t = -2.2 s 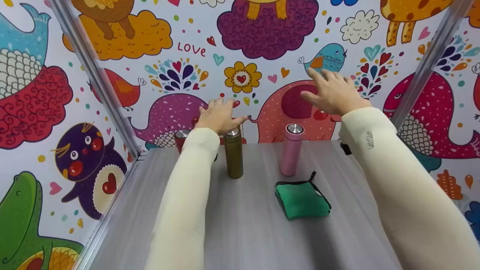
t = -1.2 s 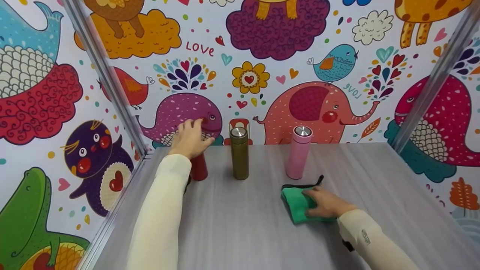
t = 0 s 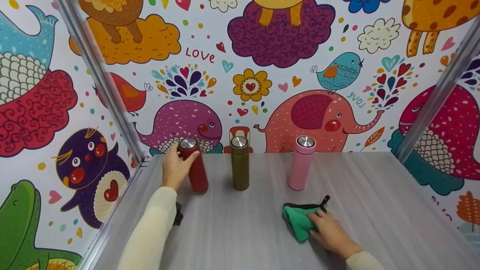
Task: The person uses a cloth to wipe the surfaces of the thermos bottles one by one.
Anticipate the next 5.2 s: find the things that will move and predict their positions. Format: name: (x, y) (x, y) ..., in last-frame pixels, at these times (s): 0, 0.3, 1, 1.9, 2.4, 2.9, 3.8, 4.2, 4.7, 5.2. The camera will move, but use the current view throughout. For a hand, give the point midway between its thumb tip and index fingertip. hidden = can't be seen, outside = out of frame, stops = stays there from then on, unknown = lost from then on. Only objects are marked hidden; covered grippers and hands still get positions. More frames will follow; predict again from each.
red thermos bottle: (195, 167) (216, 185) (280, 232) (286, 218) (285, 212) (284, 208) (279, 202) (277, 198) stops
green cloth with black trim: (301, 219) (314, 216) (320, 205) (298, 200) (295, 202) (292, 216) (292, 195) (292, 187) (288, 204) (284, 224)
left hand: (189, 150) (209, 161) (269, 199) (279, 202) (278, 199) (276, 200) (271, 200) (267, 199) (273, 200) (268, 200)
right hand: (307, 229) (314, 215) (319, 206) (297, 203) (290, 205) (286, 217) (288, 202) (293, 193) (285, 209) (281, 222)

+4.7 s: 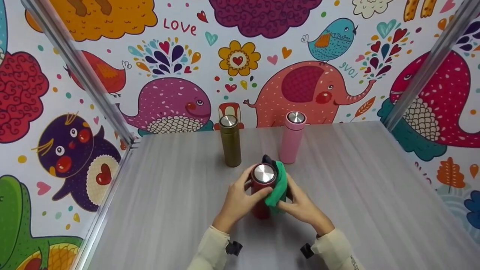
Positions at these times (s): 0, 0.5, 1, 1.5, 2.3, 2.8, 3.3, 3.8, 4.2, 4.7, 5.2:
green cloth with black trim: (277, 184) (275, 201) (276, 178) (275, 169) (274, 200) (276, 194) (276, 171) (273, 187) (272, 201) (275, 183) (271, 174)
left hand: (264, 179) (259, 179) (258, 179) (256, 177) (263, 183) (258, 183) (254, 183) (248, 183) (256, 186) (254, 186) (251, 189)
right hand: (276, 187) (273, 197) (273, 181) (274, 174) (272, 199) (274, 192) (275, 175) (270, 189) (270, 198) (273, 184) (271, 180)

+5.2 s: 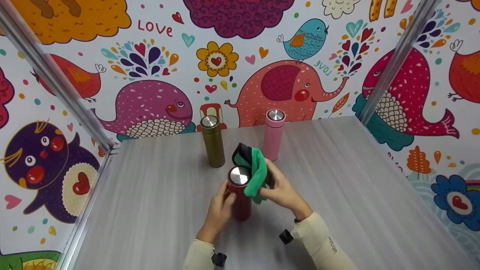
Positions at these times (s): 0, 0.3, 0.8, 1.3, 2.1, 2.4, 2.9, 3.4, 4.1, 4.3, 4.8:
red thermos bottle: (240, 194) (241, 194) (240, 194) (240, 195) (240, 198) (240, 208) (240, 200) (239, 200) (240, 199) (240, 196) (239, 202)
green cloth with black trim: (253, 171) (255, 184) (257, 200) (257, 180) (264, 185) (250, 180) (252, 179) (267, 185) (255, 176) (262, 176) (265, 183)
right hand: (253, 177) (252, 188) (253, 198) (257, 180) (255, 197) (240, 195) (250, 186) (255, 202) (250, 187) (256, 185) (251, 198)

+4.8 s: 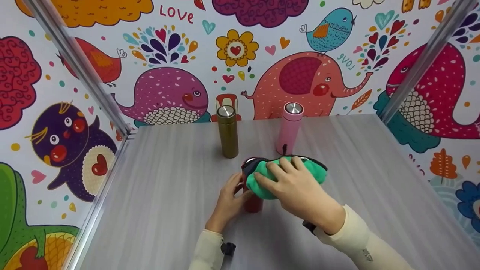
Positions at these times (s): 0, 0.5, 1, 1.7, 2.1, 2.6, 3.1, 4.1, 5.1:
red thermos bottle: (252, 194) (253, 190) (253, 186) (225, 181) (221, 181) (218, 179) (215, 175) (215, 177) (216, 180)
green cloth with black trim: (281, 175) (268, 167) (280, 176) (292, 178) (285, 180) (270, 187) (270, 199) (272, 193) (271, 194)
left hand: (253, 184) (252, 184) (251, 183) (208, 183) (200, 184) (197, 184) (197, 181) (196, 183) (198, 186)
right hand: (264, 190) (261, 177) (281, 177) (294, 180) (287, 182) (269, 189) (272, 200) stops

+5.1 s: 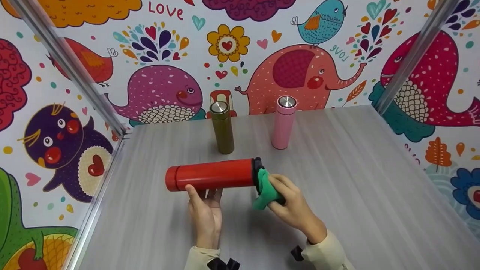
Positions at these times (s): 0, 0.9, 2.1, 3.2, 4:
red thermos bottle: (211, 175) (217, 177) (173, 145) (167, 135) (165, 137)
green cloth with black trim: (266, 188) (270, 185) (276, 200) (281, 204) (290, 194)
left hand: (193, 182) (198, 183) (163, 149) (159, 134) (180, 172)
right hand: (268, 191) (271, 187) (280, 201) (285, 206) (292, 197)

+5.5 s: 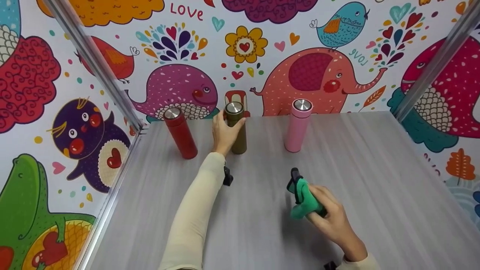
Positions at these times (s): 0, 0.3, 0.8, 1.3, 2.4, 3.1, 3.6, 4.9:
olive-gold thermos bottle: (237, 129) (236, 130) (252, 161) (266, 188) stops
green cloth with black trim: (304, 197) (302, 197) (309, 192) (298, 185) (280, 200) (284, 186) (280, 176) (283, 174)
left hand: (234, 117) (234, 118) (250, 149) (265, 178) (268, 177) (266, 177) stops
right hand: (306, 200) (305, 200) (311, 195) (301, 186) (279, 196) (284, 184) (282, 176) (284, 174)

